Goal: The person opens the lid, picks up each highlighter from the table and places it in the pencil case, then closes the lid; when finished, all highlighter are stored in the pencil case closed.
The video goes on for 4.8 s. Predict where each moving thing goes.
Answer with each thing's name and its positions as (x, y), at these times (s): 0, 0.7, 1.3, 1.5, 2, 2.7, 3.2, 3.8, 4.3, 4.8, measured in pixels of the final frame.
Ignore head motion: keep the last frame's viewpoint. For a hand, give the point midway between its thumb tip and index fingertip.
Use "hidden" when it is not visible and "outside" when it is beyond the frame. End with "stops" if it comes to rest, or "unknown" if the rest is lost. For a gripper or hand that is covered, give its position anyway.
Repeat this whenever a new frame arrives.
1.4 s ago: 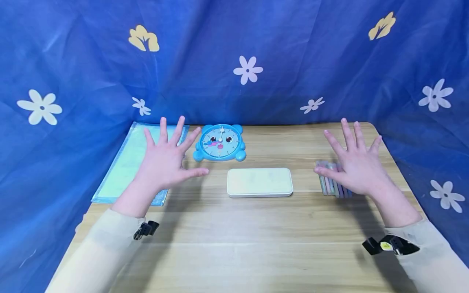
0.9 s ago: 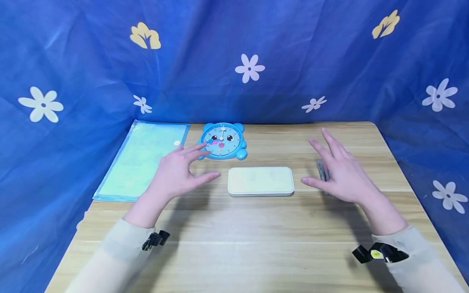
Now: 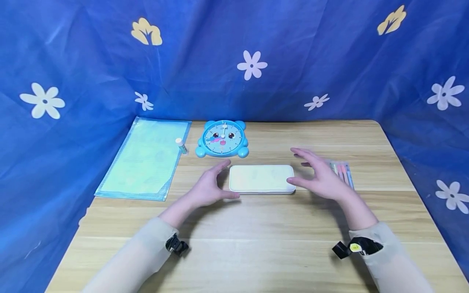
right hand: (278, 165) (263, 175) (256, 179) (255, 179) (253, 179) (252, 178) (253, 178) (258, 174) (276, 164) (280, 157)

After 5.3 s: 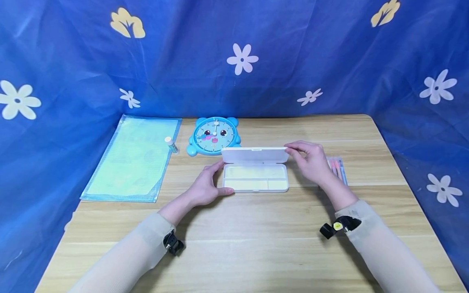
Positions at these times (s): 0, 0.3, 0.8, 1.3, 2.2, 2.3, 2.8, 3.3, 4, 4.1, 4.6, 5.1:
right hand: (273, 148) (273, 144) (272, 142) (272, 142) (272, 142) (272, 142) (272, 141) (274, 141) (274, 141) (273, 141) (273, 140) (285, 136)

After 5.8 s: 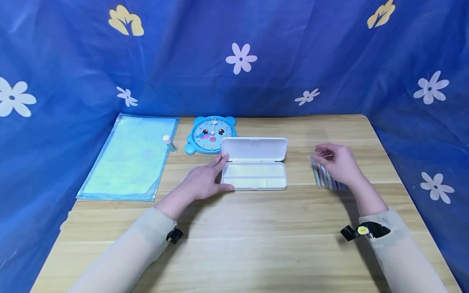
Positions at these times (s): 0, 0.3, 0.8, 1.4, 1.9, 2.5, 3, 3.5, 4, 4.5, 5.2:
gray highlighter: (316, 173) (316, 173) (314, 174) (309, 164) (311, 150) (280, 152) (254, 166) (248, 172) (253, 175) stops
right hand: (303, 153) (303, 163) (298, 168) (298, 166) (298, 150) (267, 153) (241, 167) (235, 172) (237, 171) (253, 167) (296, 154)

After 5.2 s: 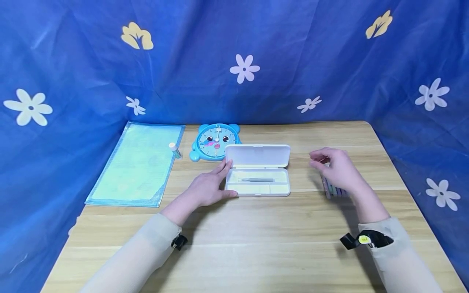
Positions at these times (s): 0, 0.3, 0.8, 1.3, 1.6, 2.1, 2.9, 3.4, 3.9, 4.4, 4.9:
coral pink highlighter: (325, 186) (325, 186) (325, 181) (318, 173) (317, 168) (314, 160) (292, 156) (271, 162) (251, 173) (248, 177) (256, 177)
right hand: (298, 160) (310, 165) (310, 175) (307, 177) (307, 171) (302, 160) (277, 155) (255, 162) (238, 173) (236, 176) (250, 174)

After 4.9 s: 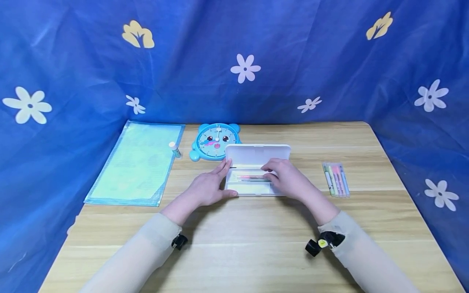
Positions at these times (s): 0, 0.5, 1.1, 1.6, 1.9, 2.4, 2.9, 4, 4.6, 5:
green highlighter: (328, 179) (328, 179) (328, 179) (324, 172) (322, 171) (322, 164) (301, 159) (245, 172) (245, 174) (253, 174)
right hand: (250, 173) (283, 168) (314, 170) (313, 174) (312, 174) (310, 165) (287, 159) (235, 172) (237, 174) (248, 166)

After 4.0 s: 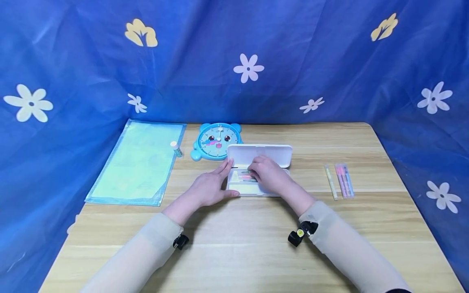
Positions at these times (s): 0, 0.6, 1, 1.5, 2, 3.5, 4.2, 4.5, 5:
green highlighter: (248, 173) (249, 175) (257, 176) stops
yellow highlighter: (331, 182) (331, 182) (331, 182) (331, 182) (337, 186) (310, 160) (263, 166) (250, 168) (246, 172)
right hand: (237, 172) (239, 174) (251, 167) (292, 156) (316, 167) (292, 158) (246, 166) (238, 169) (238, 173)

